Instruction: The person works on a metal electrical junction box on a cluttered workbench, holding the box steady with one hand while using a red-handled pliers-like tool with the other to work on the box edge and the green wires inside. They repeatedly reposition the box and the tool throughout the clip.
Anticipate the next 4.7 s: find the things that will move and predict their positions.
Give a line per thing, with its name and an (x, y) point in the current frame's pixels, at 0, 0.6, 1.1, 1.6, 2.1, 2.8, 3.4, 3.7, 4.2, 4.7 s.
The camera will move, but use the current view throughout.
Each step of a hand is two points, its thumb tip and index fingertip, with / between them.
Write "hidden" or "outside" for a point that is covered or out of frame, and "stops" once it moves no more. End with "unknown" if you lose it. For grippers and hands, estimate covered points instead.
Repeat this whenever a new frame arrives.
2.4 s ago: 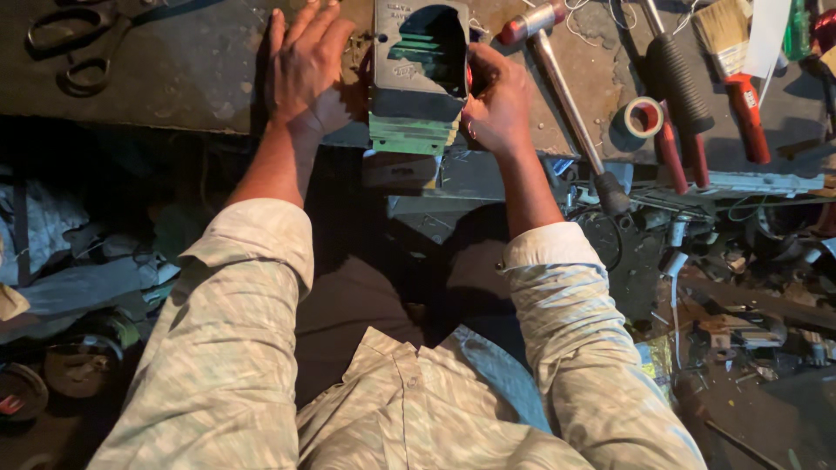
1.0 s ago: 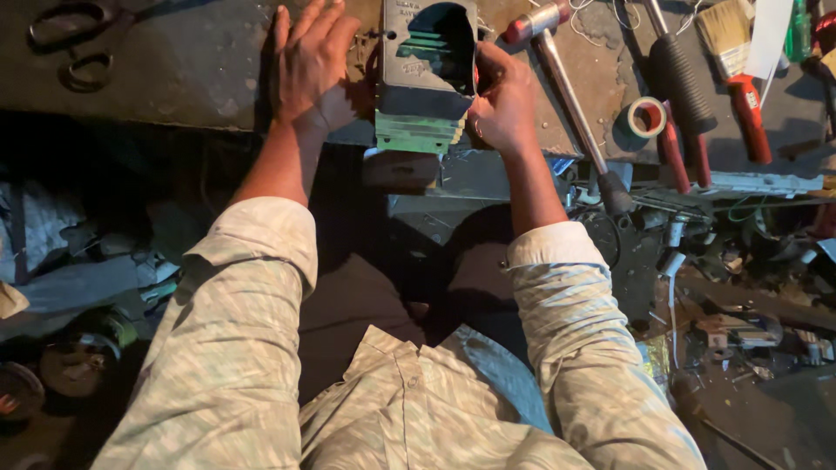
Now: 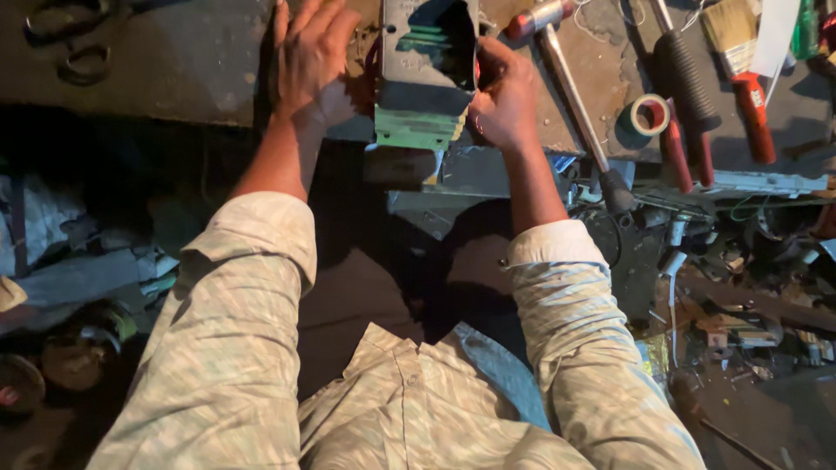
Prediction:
left hand: (371, 47)/(355, 16) (363, 50)/(359, 10) (355, 34)/(359, 10) (360, 34)/(358, 9) (367, 45)/(357, 12) (362, 36)/(357, 12) (382, 42)/(356, 12) (355, 34)/(357, 10) (359, 24)/(358, 5) (349, 27)/(356, 9)

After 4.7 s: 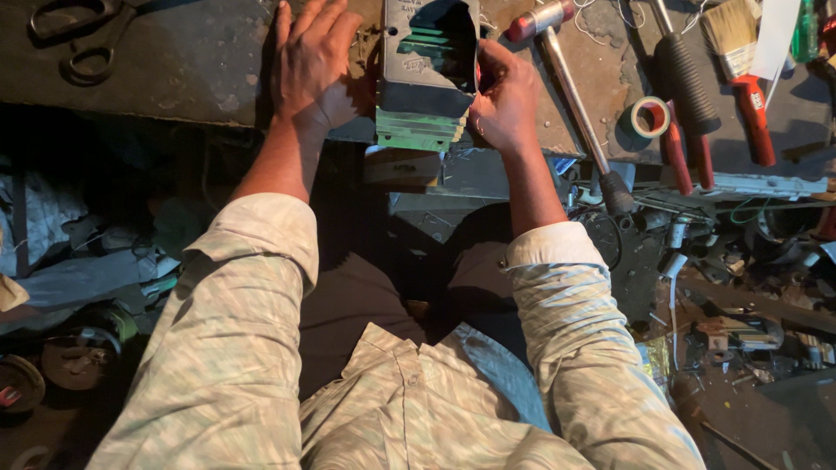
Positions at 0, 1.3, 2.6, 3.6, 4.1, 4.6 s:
left hand: (351, 29)/(358, 11) (361, 43)/(358, 16) (355, 27)/(362, 9) stops

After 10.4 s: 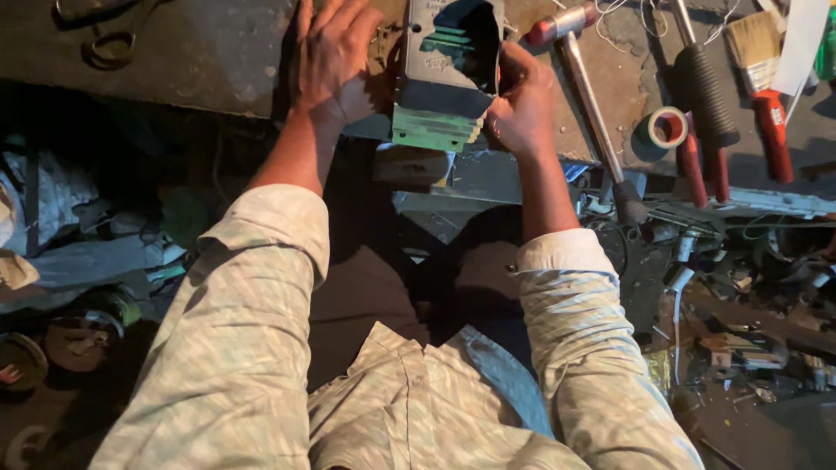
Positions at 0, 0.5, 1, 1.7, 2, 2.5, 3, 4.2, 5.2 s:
left hand: (381, 46)/(377, 16) (367, 32)/(379, 7) (389, 51)/(379, 11) (376, 41)/(380, 9) (384, 47)/(377, 17) (376, 33)/(379, 9) (379, 40)/(379, 12) (373, 31)/(380, 9) (378, 38)/(380, 13)

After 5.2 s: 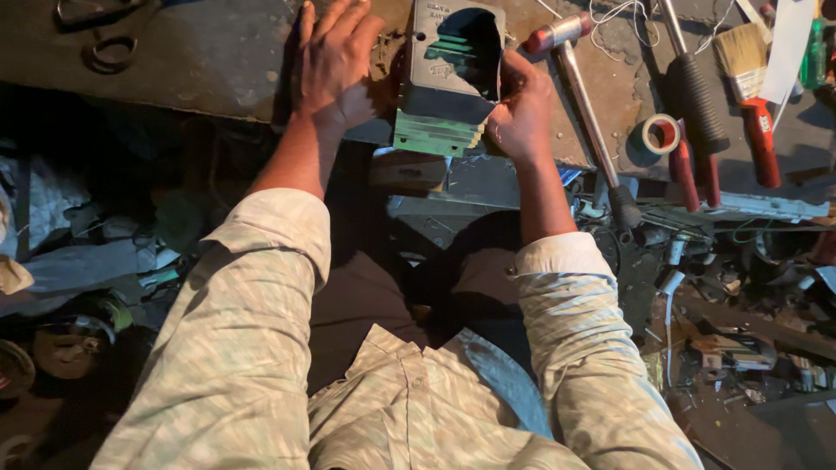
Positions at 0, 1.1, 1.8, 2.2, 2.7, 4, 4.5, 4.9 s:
left hand: (376, 45)/(379, 20) (372, 30)/(379, 17) (374, 25)/(381, 13) (398, 52)/(376, 18) (384, 46)/(376, 21) (389, 45)/(380, 19) (387, 41)/(379, 17) (377, 32)/(380, 14)

